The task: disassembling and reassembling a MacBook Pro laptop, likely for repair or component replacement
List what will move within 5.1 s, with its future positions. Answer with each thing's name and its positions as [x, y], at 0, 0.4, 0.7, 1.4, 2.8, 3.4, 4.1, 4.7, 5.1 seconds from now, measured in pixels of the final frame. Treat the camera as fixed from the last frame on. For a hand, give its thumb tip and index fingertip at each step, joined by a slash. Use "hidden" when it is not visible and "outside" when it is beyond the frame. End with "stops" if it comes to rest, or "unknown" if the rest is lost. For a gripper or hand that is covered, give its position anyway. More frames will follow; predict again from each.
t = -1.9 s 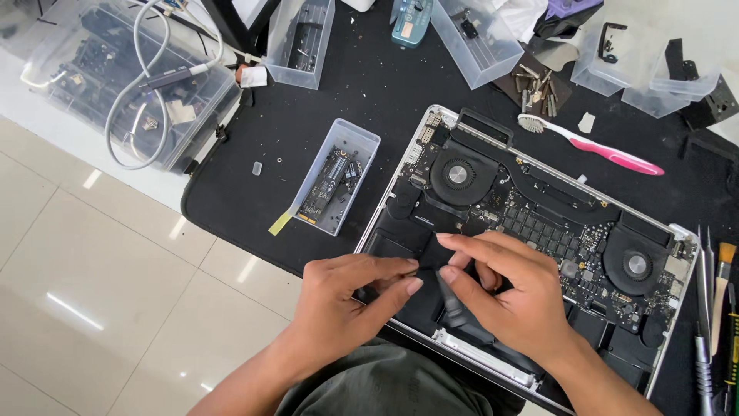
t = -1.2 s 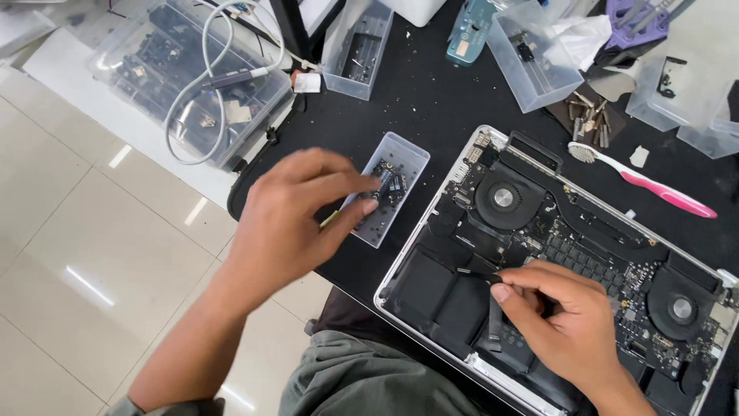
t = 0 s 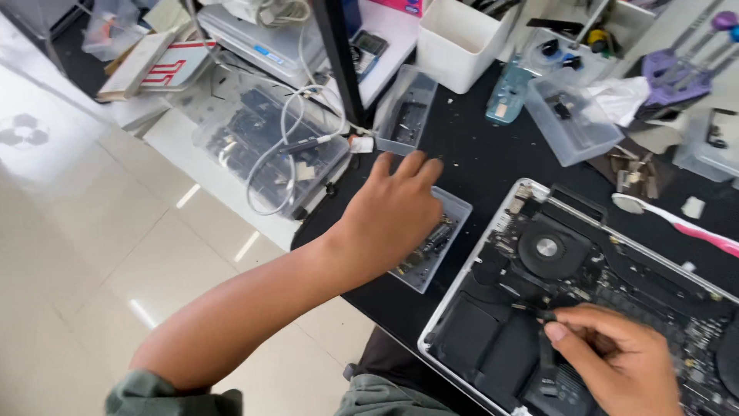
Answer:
black flex cable: [546, 329] [547, 325] [538, 301] [429, 238] [433, 261] [430, 259] [412, 226] stops
curved grey flex cable: hidden hidden hidden [401, 219] [625, 243] [624, 252] [630, 250] [625, 257] [645, 235]
left hand: [411, 206]/[417, 219] [417, 226]/[418, 227] [415, 219]/[421, 223] [400, 212]/[406, 207] [459, 286]/[467, 257] [434, 254]/[441, 243] [420, 225]/[413, 220] unknown
right hand: [549, 331]/[550, 317] [548, 326]/[546, 321] [547, 307]/[537, 303] [476, 219]/[463, 208] [673, 263]/[656, 249] [671, 273]/[651, 254] [669, 274]/[653, 250] [649, 276]/[643, 254] [654, 262]/[661, 247]

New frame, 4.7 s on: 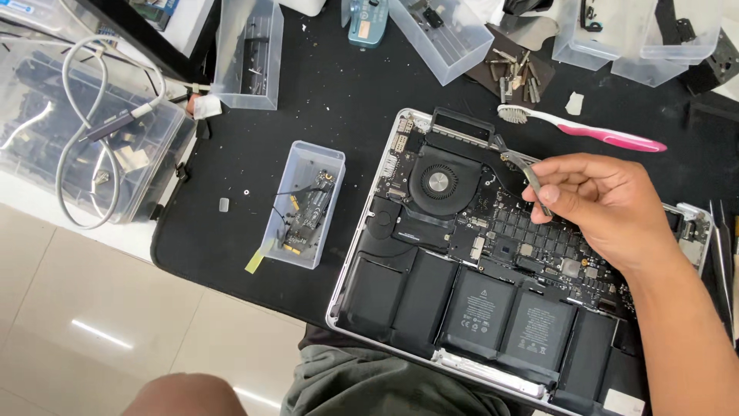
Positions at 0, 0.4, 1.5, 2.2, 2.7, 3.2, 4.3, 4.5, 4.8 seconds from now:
open MacBook Pro laptop: [517, 266] [517, 266] [527, 286] [534, 282] stops
curved grey flex cable: [525, 171] [537, 145] [532, 210] stops
right hand: [537, 193]/[530, 171] [539, 178]/[543, 161] [404, 257]/[401, 247] [412, 248]/[403, 241] [431, 226]/[421, 218] [421, 233]/[414, 225] [395, 250]/[398, 251] [392, 255]/[393, 249] [393, 246]/[398, 242]

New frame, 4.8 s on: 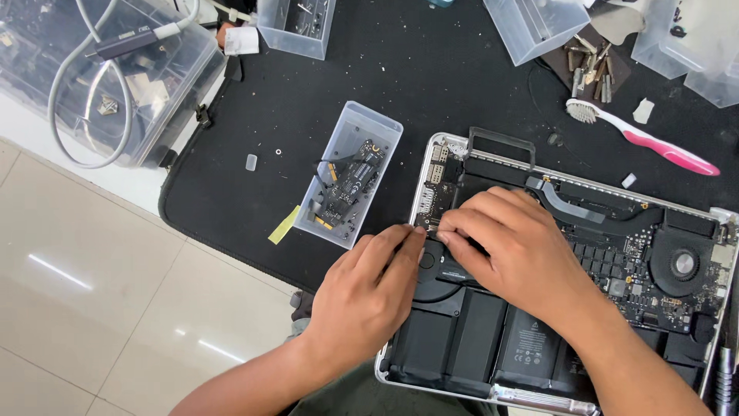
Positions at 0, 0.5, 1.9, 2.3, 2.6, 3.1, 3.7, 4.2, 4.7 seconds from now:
left hand: [412, 255]/[421, 231] [417, 244]/[425, 253] [425, 240]/[435, 233] [432, 275]/[430, 243] [431, 277]/[422, 246] [434, 274]/[425, 235] [434, 272]/[430, 240] [421, 274]/[434, 246] [413, 277]/[431, 244]
right hand: [443, 233]/[446, 229] [464, 232]/[465, 237] [455, 237]/[455, 237] [443, 245]/[448, 242] [443, 246]/[449, 247] [443, 240]/[449, 242] [445, 242]/[451, 243] [451, 243]/[452, 242] [450, 246]/[447, 240]

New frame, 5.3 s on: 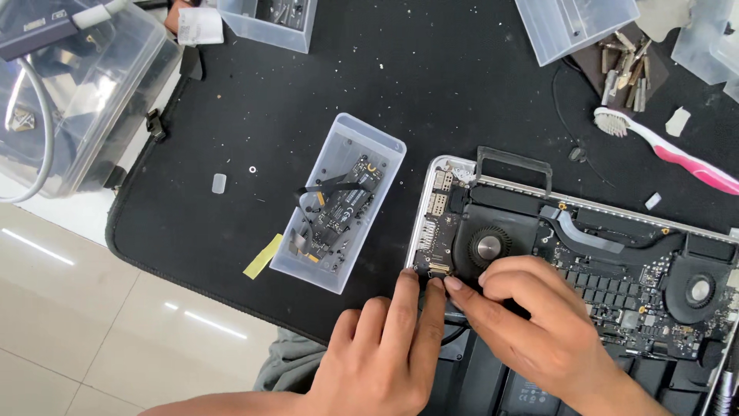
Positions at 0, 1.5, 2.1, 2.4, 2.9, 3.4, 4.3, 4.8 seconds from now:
left hand: [424, 323]/[435, 277] [436, 318]/[445, 284] [418, 332]/[440, 282] [413, 335]/[435, 281] [410, 332]/[433, 276] [407, 338]/[430, 277] stops
right hand: [458, 293]/[453, 281] [462, 286]/[459, 277] [467, 287]/[460, 272] [459, 286]/[450, 273] [453, 279]/[447, 275] [449, 272]/[465, 280] [443, 263]/[454, 265] [445, 261]/[455, 265]

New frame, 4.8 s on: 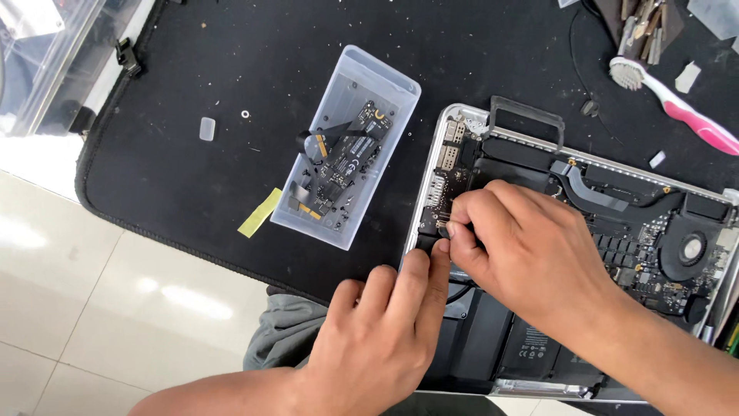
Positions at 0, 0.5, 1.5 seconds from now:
right hand: [458, 217]/[467, 222] [458, 235]/[461, 231] [487, 223]/[477, 213]

